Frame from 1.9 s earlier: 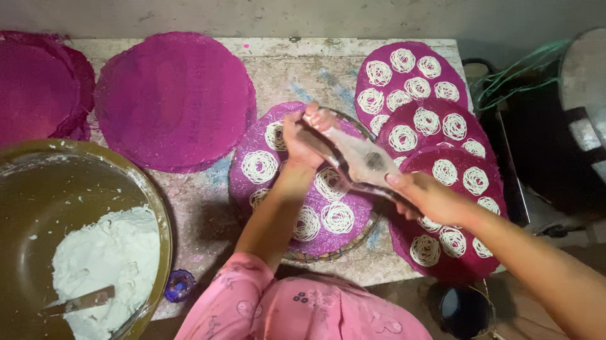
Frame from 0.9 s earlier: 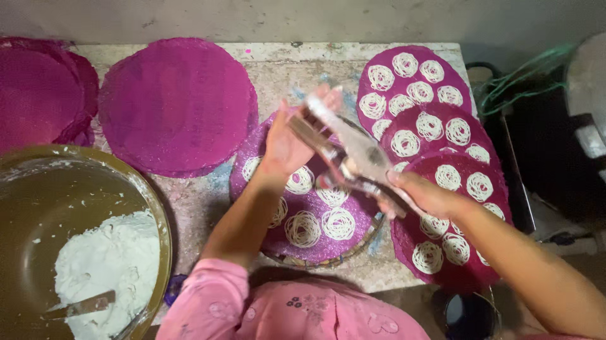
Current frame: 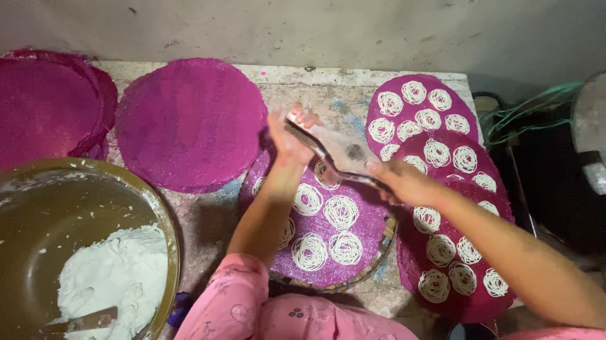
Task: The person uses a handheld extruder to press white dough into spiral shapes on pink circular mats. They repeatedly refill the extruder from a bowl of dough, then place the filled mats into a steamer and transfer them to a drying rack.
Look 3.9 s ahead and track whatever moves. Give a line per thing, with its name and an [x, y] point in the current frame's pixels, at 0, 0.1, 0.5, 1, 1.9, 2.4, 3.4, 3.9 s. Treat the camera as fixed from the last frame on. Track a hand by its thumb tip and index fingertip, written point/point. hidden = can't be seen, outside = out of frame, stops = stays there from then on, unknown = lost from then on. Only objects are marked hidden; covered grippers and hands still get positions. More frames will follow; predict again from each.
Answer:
wooden dough extruder press: [346, 155] [349, 150] [360, 145] [397, 180] [412, 180] [432, 169] [347, 133] outside
round pink mesh mat: [191, 123] [191, 123] [191, 123] [191, 123] [191, 123] [191, 123] [191, 123] [177, 156]
left hand: [277, 105]/[293, 114] [281, 103]/[298, 110] [321, 126]/[339, 147] [327, 132]/[349, 140] [341, 117]/[355, 137] [393, 133]/[412, 155] [220, 243]/[219, 224] [198, 234]/[198, 233]
right hand: [369, 164]/[381, 192] [374, 160]/[387, 184] [387, 159]/[391, 179] [429, 191]/[422, 221] [440, 192]/[442, 218] [463, 183]/[468, 206] [372, 161]/[359, 179] outside

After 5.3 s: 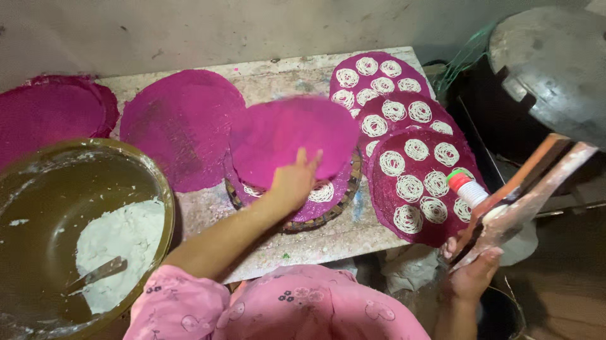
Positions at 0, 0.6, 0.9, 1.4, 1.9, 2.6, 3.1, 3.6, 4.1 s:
wooden dough extruder press: [507, 208] [375, 168] [105, 234] outside outside outside outside outside outside
round pink mesh mat: [294, 142] [280, 154] [199, 123] stops
flat wooden spatula: [98, 274] [98, 274] [98, 274] [98, 274] hidden hidden [105, 201] [72, 223] [53, 193]
left hand: [309, 177]/[317, 150] [259, 219]/[253, 174] [111, 247]/[110, 192] outside outside outside outside outside outside
right hand: [505, 255]/[468, 233] [362, 216]/[360, 206] [155, 237]/[162, 198] outside outside outside outside outside outside

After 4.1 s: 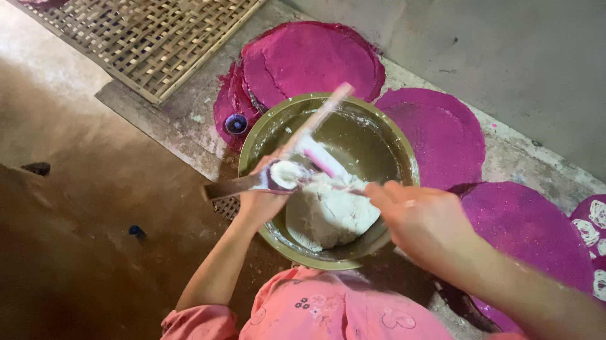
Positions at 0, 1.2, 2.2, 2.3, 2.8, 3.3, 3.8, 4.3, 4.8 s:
wooden dough extruder press: [289, 165] [309, 154] [382, 212] [423, 245] outside outside outside outside outside
flat wooden spatula: [341, 187] [346, 148] hidden hidden [329, 215] stops
left hand: [302, 182]/[296, 155] [314, 175]/[304, 133] [339, 253]/[354, 235] [377, 279]/[397, 255] outside outside [555, 207]/[573, 222] [560, 207]/[580, 222] [550, 238]/[557, 254]
right hand: [381, 213]/[363, 192] [374, 180]/[374, 159] [458, 211]/[441, 149] [504, 232]/[500, 166] outside outside outside outside outside

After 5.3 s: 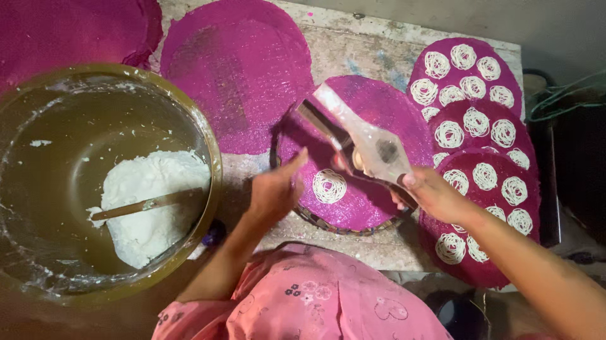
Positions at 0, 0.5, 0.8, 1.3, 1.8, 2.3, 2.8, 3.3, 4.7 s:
wooden dough extruder press: [374, 154] [321, 115] [327, 107] [336, 102] [354, 95] [353, 75] [346, 55] [351, 48] [392, 44]
left hand: [307, 167]/[303, 139] [225, 63]/[255, 72] [235, 61]/[262, 69] [254, 57]/[279, 59] [303, 116]/[301, 101] [258, 7]/[290, 20] [260, 5]/[284, 22] outside/[299, 5] outside/[342, 6]
right hand: [404, 174]/[392, 194] [351, 124]/[357, 153] [355, 114]/[364, 141] [367, 113]/[371, 133] [379, 112]/[378, 130] [384, 84]/[383, 119] [369, 65]/[381, 90] [379, 58]/[382, 73] [419, 51]/[421, 78]

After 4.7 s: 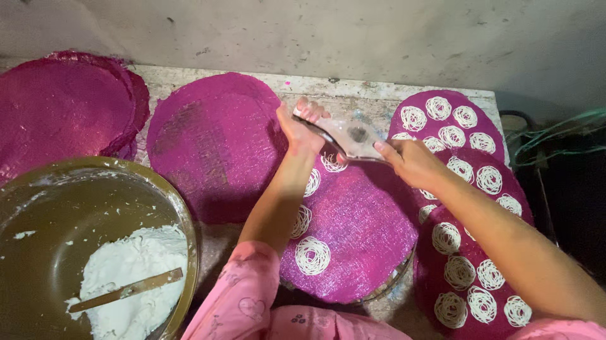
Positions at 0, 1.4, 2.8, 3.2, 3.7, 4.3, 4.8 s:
wooden dough extruder press: [350, 138] [397, 157] outside outside outside outside outside
flat wooden spatula: [126, 291] [126, 291] [126, 291] [85, 290] [80, 310] outside outside
left hand: [282, 97]/[297, 108] [344, 179]/[348, 144] outside outside outside outside outside
right hand: [376, 146]/[385, 165] [420, 190]/[412, 182] outside [27, 331]/[24, 313] outside outside outside

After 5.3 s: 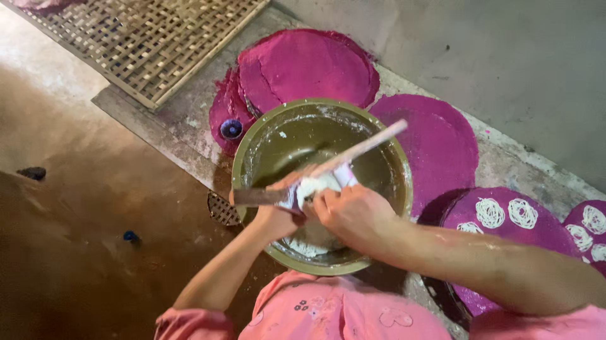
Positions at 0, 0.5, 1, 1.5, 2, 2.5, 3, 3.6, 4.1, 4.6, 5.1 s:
wooden dough extruder press: [303, 187] [300, 178] [294, 169] [275, 146] [257, 132] [440, 255] outside outside [605, 282] outside [601, 273]
flat wooden spatula: [322, 208] [314, 195] [314, 189] [310, 184] [310, 210] [319, 224] [328, 239] stops
left hand: [318, 206]/[321, 169] [306, 193]/[306, 164] [300, 186]/[301, 159] [280, 161]/[277, 135] [268, 147]/[241, 120] [405, 282]/[415, 251] outside [589, 231]/outside [550, 199]/[566, 207] [560, 195]/[577, 203] [534, 237]/[536, 254]
right hand: [334, 210]/[332, 201] [347, 204]/[344, 196] [349, 192]/[345, 185] [330, 199]/[322, 177] [334, 221]/[321, 204] [536, 256]/[522, 183] outside outside outside outside outside

